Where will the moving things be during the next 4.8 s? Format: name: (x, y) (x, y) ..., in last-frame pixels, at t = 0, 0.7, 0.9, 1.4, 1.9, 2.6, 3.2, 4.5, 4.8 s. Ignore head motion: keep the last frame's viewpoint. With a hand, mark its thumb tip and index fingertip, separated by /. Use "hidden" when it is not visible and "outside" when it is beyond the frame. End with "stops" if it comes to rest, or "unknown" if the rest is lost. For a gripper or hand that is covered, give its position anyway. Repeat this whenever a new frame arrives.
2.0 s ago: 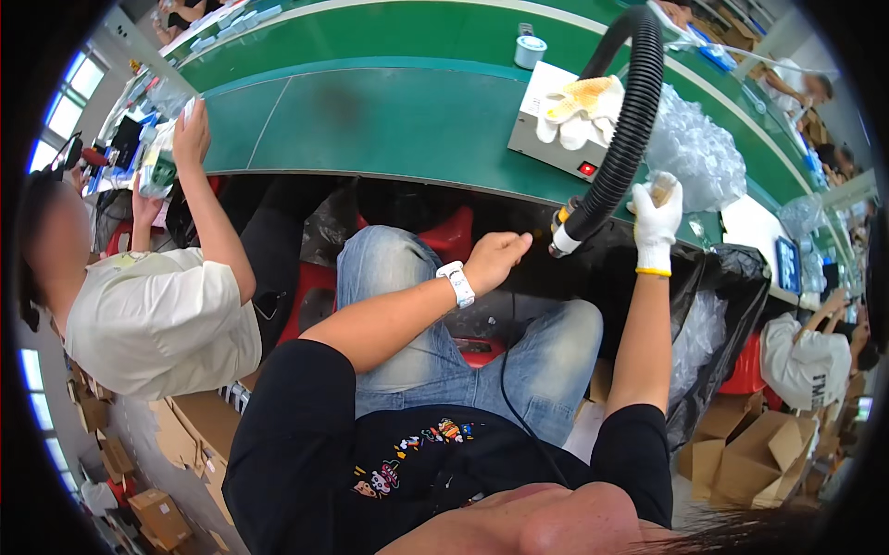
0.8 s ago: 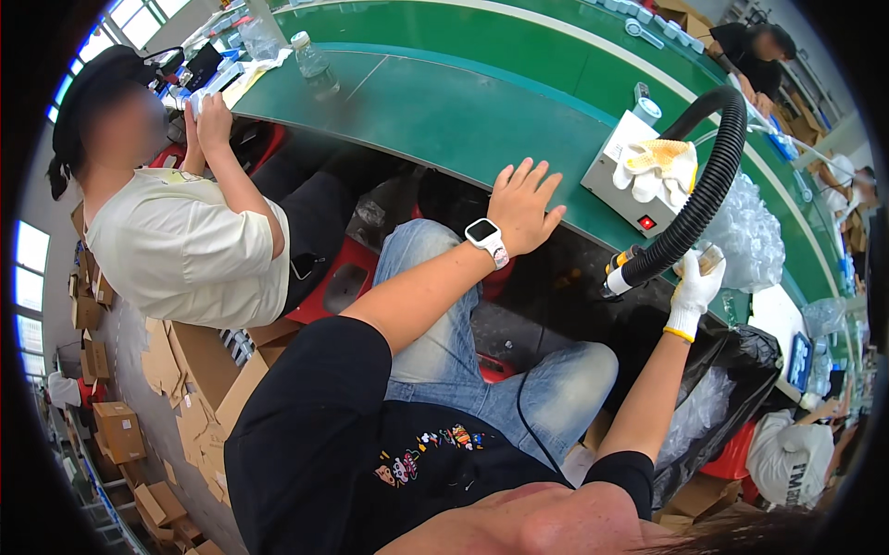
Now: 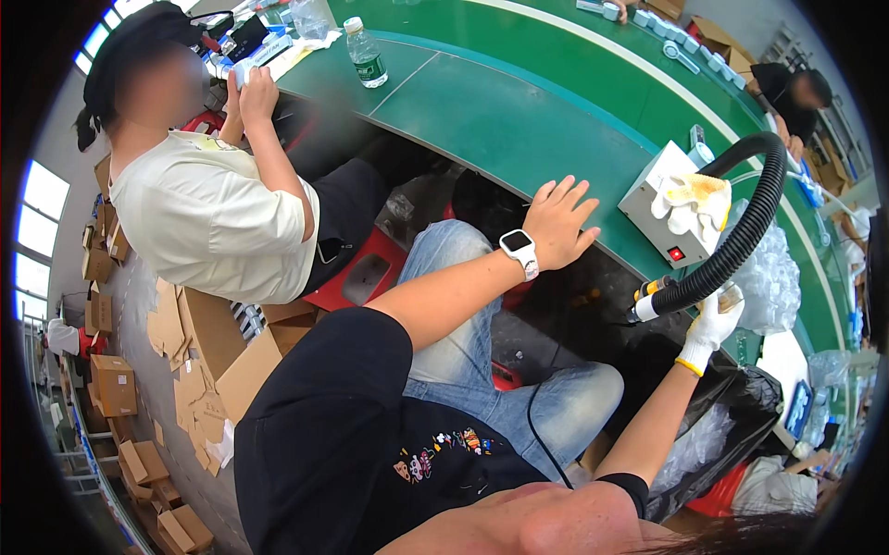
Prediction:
light blue handheld fan: (243, 72) (243, 72) (243, 72) (243, 72) (243, 72) (243, 72) (243, 72) (628, 330) (625, 315)
clear plastic cover: (729, 297) (727, 299) (726, 297) (725, 298) (727, 297) (725, 299) (722, 300) (571, 358) (565, 354)
right hand: (712, 284)/(730, 281) (711, 284)/(729, 281) (709, 283)/(728, 280) (709, 283)/(728, 282) (709, 283)/(728, 281) (709, 284)/(728, 282) (706, 286)/(727, 284) (565, 374)/(577, 347) (558, 364)/(571, 342)

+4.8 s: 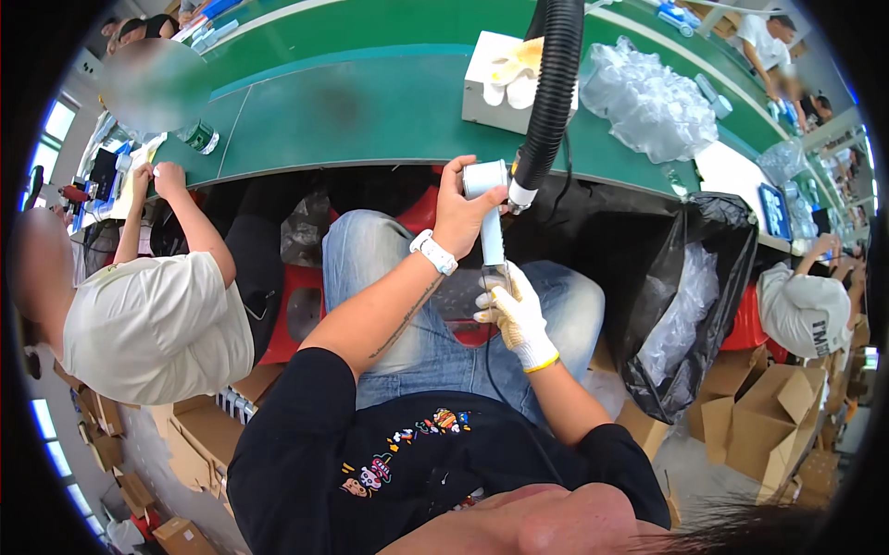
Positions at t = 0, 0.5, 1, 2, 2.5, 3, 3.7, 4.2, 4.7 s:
light blue handheld fan: (490, 208) (485, 209) (479, 230) (471, 377) (364, 142) (393, 13) (427, 15) stops
clear plastic cover: (496, 276) (497, 274) (498, 256) hidden hidden hidden hidden hidden hidden
clear plastic cover: hidden hidden hidden hidden hidden hidden (499, 252) (489, 221) (499, 245)
small clear plastic bag: hidden hidden hidden hidden hidden hidden (515, 248) (499, 249) (697, 259)
left hand: (502, 188)/(476, 159) (507, 200)/(478, 167) (459, 198)/(457, 181) (481, 389)/(480, 375) (350, 156)/(345, 137) (409, 29)/(386, 13) (482, 215)/(497, 216) (492, 224)/(508, 223) (507, 240)/(508, 245)
right hand: (493, 290)/(497, 262) (499, 276)/(501, 253) (504, 270)/(517, 228) (484, 379)/(485, 365) (572, 255)/(575, 237) (612, 127)/(621, 113) (527, 244)/(535, 231) (495, 257)/(504, 233) (705, 269)/(690, 252)

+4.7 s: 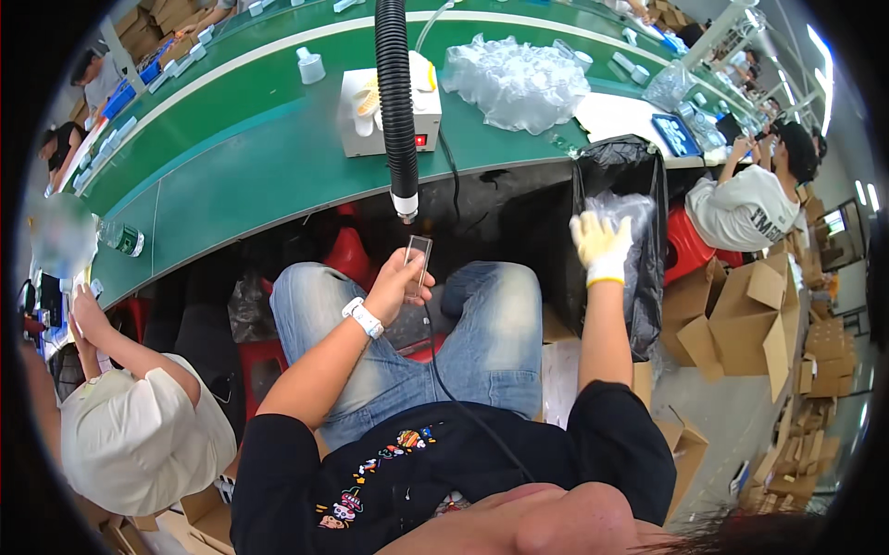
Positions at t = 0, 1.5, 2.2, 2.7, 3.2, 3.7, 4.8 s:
clear plastic cover: (417, 261) (493, 117) stops
left hand: (422, 253)/(426, 258) (438, 324)/(435, 314) (425, 305)/(421, 288) stops
right hand: (622, 218)/(602, 208) (475, 116)/(491, 104) (471, 122)/(488, 108) stops

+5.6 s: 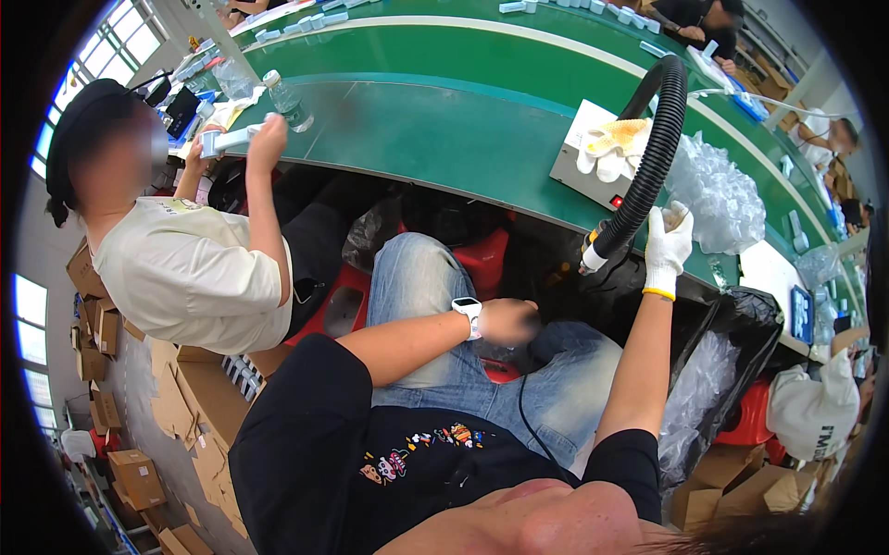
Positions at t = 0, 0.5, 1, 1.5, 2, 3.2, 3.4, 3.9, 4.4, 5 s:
light blue handheld fan: (226, 142) (226, 142) (226, 142) (226, 142) (462, 130) (552, 264) (560, 282) (528, 294) (500, 378) (451, 97)
clear plastic cover: (674, 216) (674, 216) (673, 218) (678, 220) hidden (551, 331) (546, 339) (534, 361) (519, 385) hidden
left hand: (527, 335)/(534, 308) (525, 336)/(533, 310) (526, 335)/(532, 312) (510, 184)/(509, 170) (475, 127)/(455, 105) (551, 246)/(535, 223) (558, 282)/(546, 248) (536, 273)/(535, 262) (500, 400)/(509, 386) (453, 99)/(440, 85)
right hand: (654, 207)/(672, 203) (654, 207)/(672, 203) (654, 208)/(673, 204) (657, 212)/(675, 206) (585, 304)/(596, 278) (530, 340)/(560, 313) (540, 318)/(573, 297) (544, 325)/(564, 297) (505, 397)/(510, 378) (663, 246)/(671, 237)

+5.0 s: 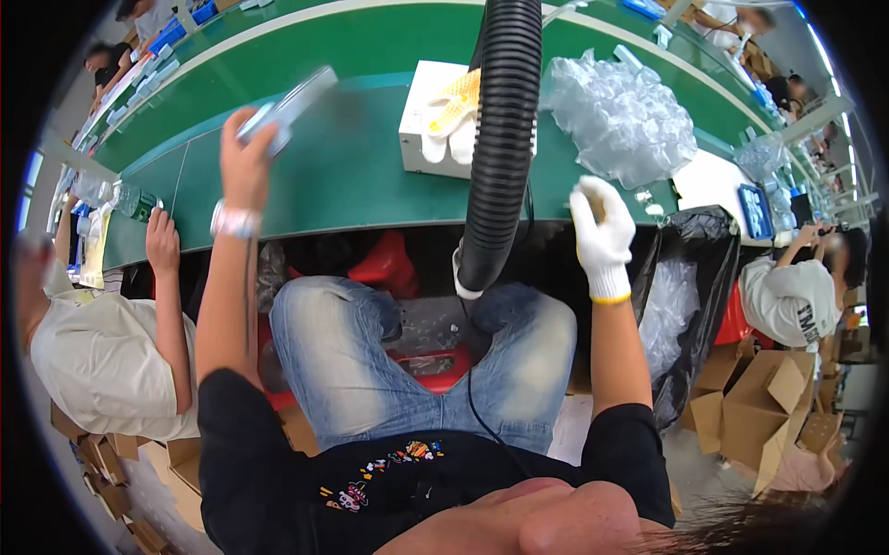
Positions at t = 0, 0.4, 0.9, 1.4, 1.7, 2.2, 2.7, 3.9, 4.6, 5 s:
light blue handheld fan: (285, 111) (349, 43) (391, 34) (391, 34) (391, 34) (391, 34) (391, 34) (327, 58) (430, 438) (443, 402)
clear plastic cover: hidden hidden hidden hidden hidden hidden hidden hidden (457, 434) (463, 412)
left hand: (272, 122)/(260, 110) (359, 60)/(330, 39) (381, 148)/(357, 118) (382, 145)/(358, 115) (374, 149)/(350, 118) (370, 150)/(350, 121) (361, 152)/(339, 124) (320, 73)/(301, 62) (427, 457)/(441, 439) (444, 424)/(461, 397)
right hand: (577, 200)/(585, 185) (557, 169)/(569, 159) (560, 164)/(567, 155) (559, 162)/(570, 158) (554, 163)/(565, 160) (554, 164)/(564, 162) (550, 164)/(559, 163) (563, 168)/(569, 169) (462, 447)/(457, 428) (454, 429)/(451, 408)

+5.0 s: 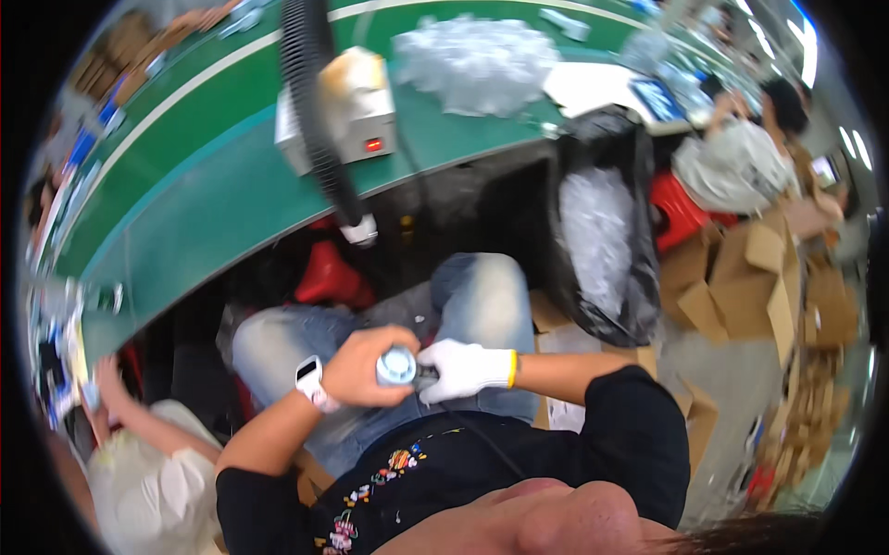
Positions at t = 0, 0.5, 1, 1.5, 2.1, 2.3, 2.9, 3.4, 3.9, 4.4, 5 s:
light blue handheld fan: (403, 368) (251, 292) (190, 90) (226, 90) stops
clear plastic cover: (426, 372) (282, 269) hidden hidden hidden hidden hidden hidden hidden hidden hidden
clear plastic cover: hidden hidden hidden hidden hidden hidden (528, 111) (361, 268) (384, 263) (364, 272) (393, 253)
small clear plastic bag: hidden hidden hidden hidden hidden hidden (532, 111) (363, 272) (407, 299) (579, 204) hidden
left hand: (410, 387)/(413, 354) (237, 299)/(241, 286) (247, 90)/(224, 74) (279, 139)/(257, 124) (431, 306)/(429, 302) (429, 290)/(430, 290) (402, 267)/(413, 271) (333, 258)/(361, 242) (394, 262)/(401, 249) (353, 263)/(361, 244) (254, 231)/(237, 220)
right hand: (428, 393)/(419, 376) (479, 216)/(472, 199) (416, 131)/(422, 122) (434, 129)/(439, 119) (509, 89)/(521, 82) (518, 101)/(526, 102) (563, 114)/(559, 111) (361, 287)/(363, 255) (405, 297)/(400, 278) (577, 212)/(600, 195) (377, 280)/(378, 242)

